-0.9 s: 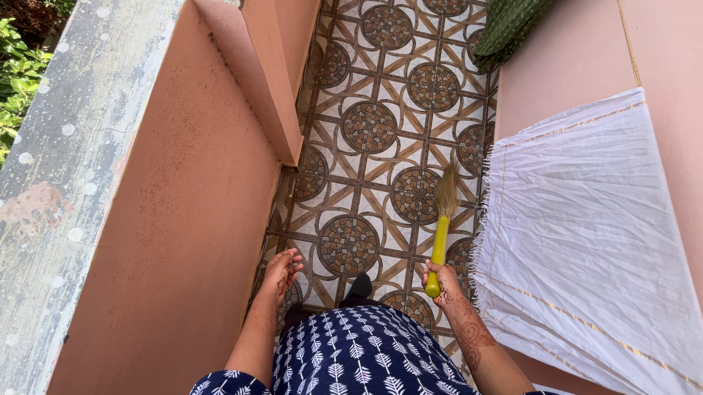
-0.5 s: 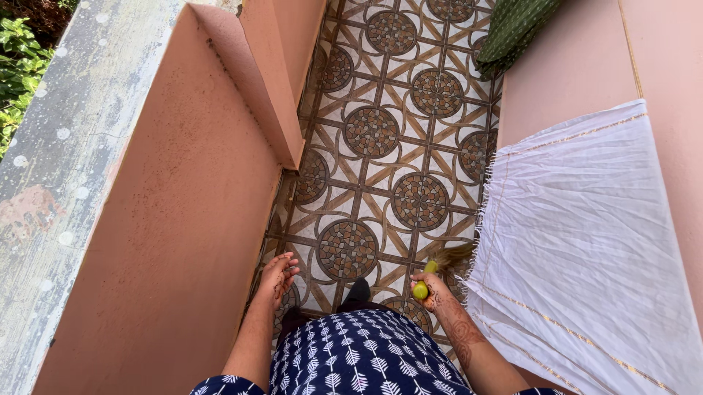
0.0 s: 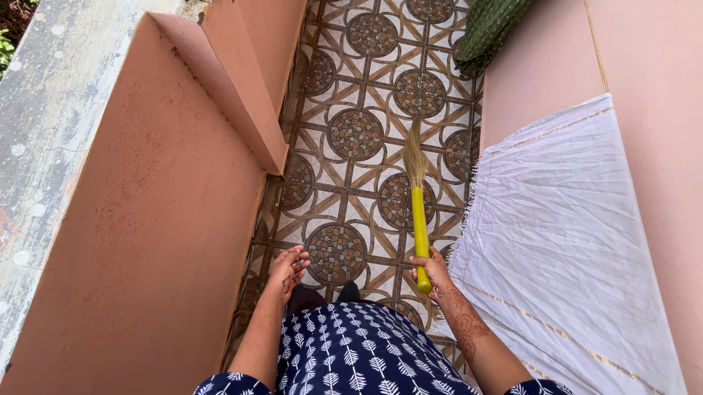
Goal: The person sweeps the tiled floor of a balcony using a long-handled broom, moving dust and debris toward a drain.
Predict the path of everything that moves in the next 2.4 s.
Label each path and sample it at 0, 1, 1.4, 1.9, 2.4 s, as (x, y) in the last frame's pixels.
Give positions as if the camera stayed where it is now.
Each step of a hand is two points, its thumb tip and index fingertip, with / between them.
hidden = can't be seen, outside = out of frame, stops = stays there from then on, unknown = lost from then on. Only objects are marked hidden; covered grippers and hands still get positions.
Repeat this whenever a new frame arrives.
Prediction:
grass broom with yellow handle: (417, 200) (411, 168) (449, 214) (394, 143) (431, 196)
left hand: (295, 251)/(301, 247) (301, 179)/(307, 180) (294, 167)/(299, 168) (299, 153)/(304, 155) (291, 148)/(296, 151)
right hand: (414, 258)/(422, 248) (411, 232)/(423, 218) (430, 225)/(433, 227) (399, 191)/(403, 185) (414, 201)/(417, 204)

